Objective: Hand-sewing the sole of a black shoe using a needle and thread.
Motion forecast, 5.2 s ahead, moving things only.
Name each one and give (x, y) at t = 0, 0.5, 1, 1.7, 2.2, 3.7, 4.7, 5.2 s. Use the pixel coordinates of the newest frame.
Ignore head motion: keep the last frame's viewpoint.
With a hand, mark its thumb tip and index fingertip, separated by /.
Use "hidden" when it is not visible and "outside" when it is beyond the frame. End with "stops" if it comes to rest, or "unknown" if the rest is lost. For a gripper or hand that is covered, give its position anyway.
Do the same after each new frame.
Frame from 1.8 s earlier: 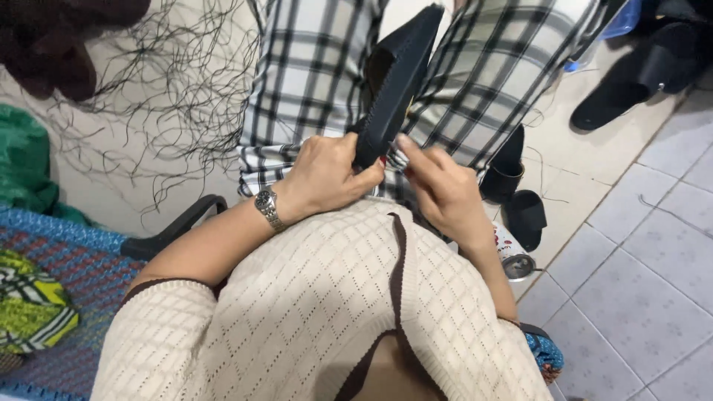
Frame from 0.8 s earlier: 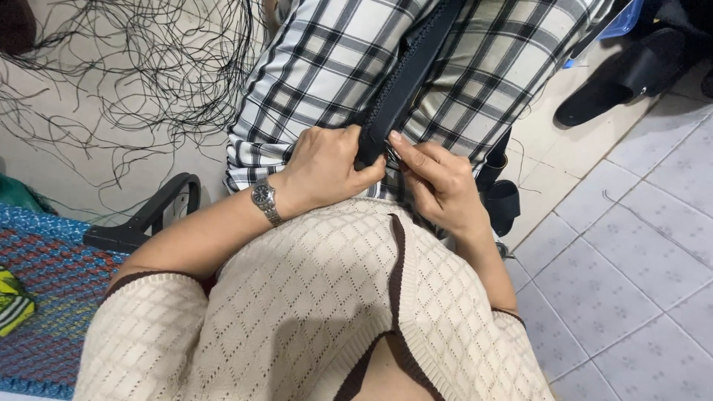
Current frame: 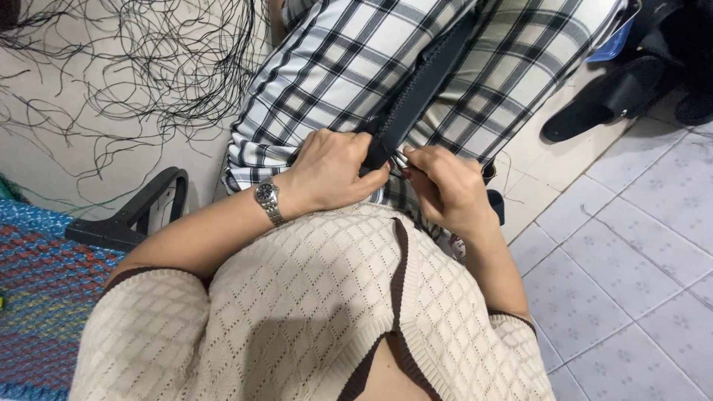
black slide sandal with stitched sole: (419, 88) (416, 83) (420, 91) (426, 95) (438, 102) (535, 149) stops
wooden-handled sewing awl: (402, 163) hidden hidden hidden hidden (476, 196) (462, 178) (468, 177)
left hand: (393, 169)/(362, 161) (377, 159)/(356, 153) (330, 162)/(302, 159) (374, 164)/(348, 155) (368, 145)/(354, 126) (238, 63)/(210, 39) (416, 164)/(421, 163) (419, 165)/(427, 160)
right hand: (408, 164)/(400, 152) (389, 146)/(383, 137) (411, 158)/(407, 152) (400, 168)/(396, 150) (439, 188)/(449, 166) (445, 186)/(445, 167) (424, 160)/(427, 159) (433, 164)/(435, 162)

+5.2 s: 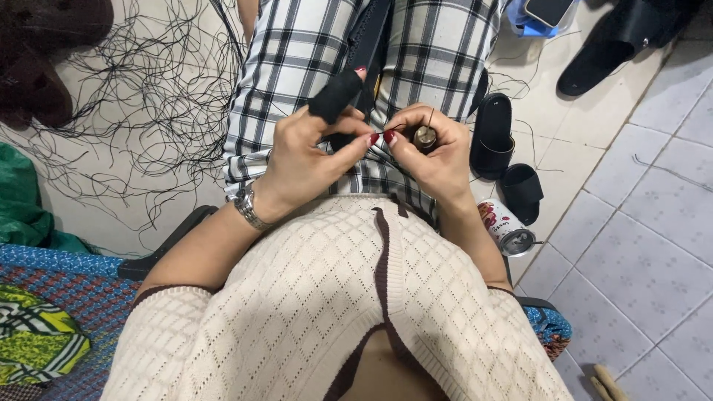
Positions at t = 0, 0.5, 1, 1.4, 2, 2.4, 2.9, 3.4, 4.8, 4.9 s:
black slide sandal with stitched sole: (364, 56) (364, 56) (364, 56) (364, 56) (364, 56) (346, 75) (338, 76) (316, 71) (296, 58) (306, 62)
wooden-handled sewing awl: (424, 137) (425, 137) (421, 142) (419, 146) (415, 152) (554, 153) (362, 146) (356, 140) (349, 125) (361, 126)
black sewing thread: (384, 131) (382, 128) (393, 123) (390, 123) (385, 151) hidden hidden hidden hidden hidden
left hand: (367, 136)/(369, 129) (366, 133)/(367, 132) (369, 132)/(371, 132) (368, 135)/(369, 137) (378, 142)/(365, 118) (356, 144)/(321, 141) (352, 150)/(323, 155) (346, 145)/(327, 151) (315, 158)/(304, 151) (281, 156)/(279, 148)
right hand: (387, 134)/(388, 131) (394, 131)/(393, 118) (416, 134)/(412, 136) (438, 133)/(426, 123) (399, 150)/(398, 133) (564, 171)/(537, 146) (377, 151)/(353, 125) (377, 146)/(349, 126) (348, 129)/(331, 100) (357, 135)/(347, 108)

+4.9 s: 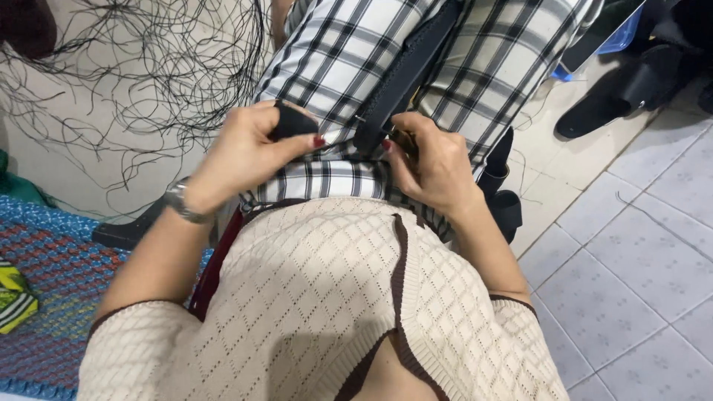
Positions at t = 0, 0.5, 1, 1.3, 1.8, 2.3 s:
black slide sandal with stitched sole: (405, 78) (404, 83) (400, 68) (403, 79) (422, 78) (409, 83)
wooden-handled sewing awl: (401, 137) (392, 141) (447, 162) (483, 176) (459, 167) (457, 176)
left hand: (317, 153)/(314, 144) (343, 146)/(340, 142) (350, 128)/(341, 105) (356, 132)/(343, 94) (409, 164)/(395, 139) (395, 152)/(375, 139)
right hand: (393, 144)/(392, 117) (391, 143)/(383, 132) (439, 191)/(423, 168) (444, 169)/(461, 144) (435, 160)/(433, 158) (440, 184)/(438, 188)

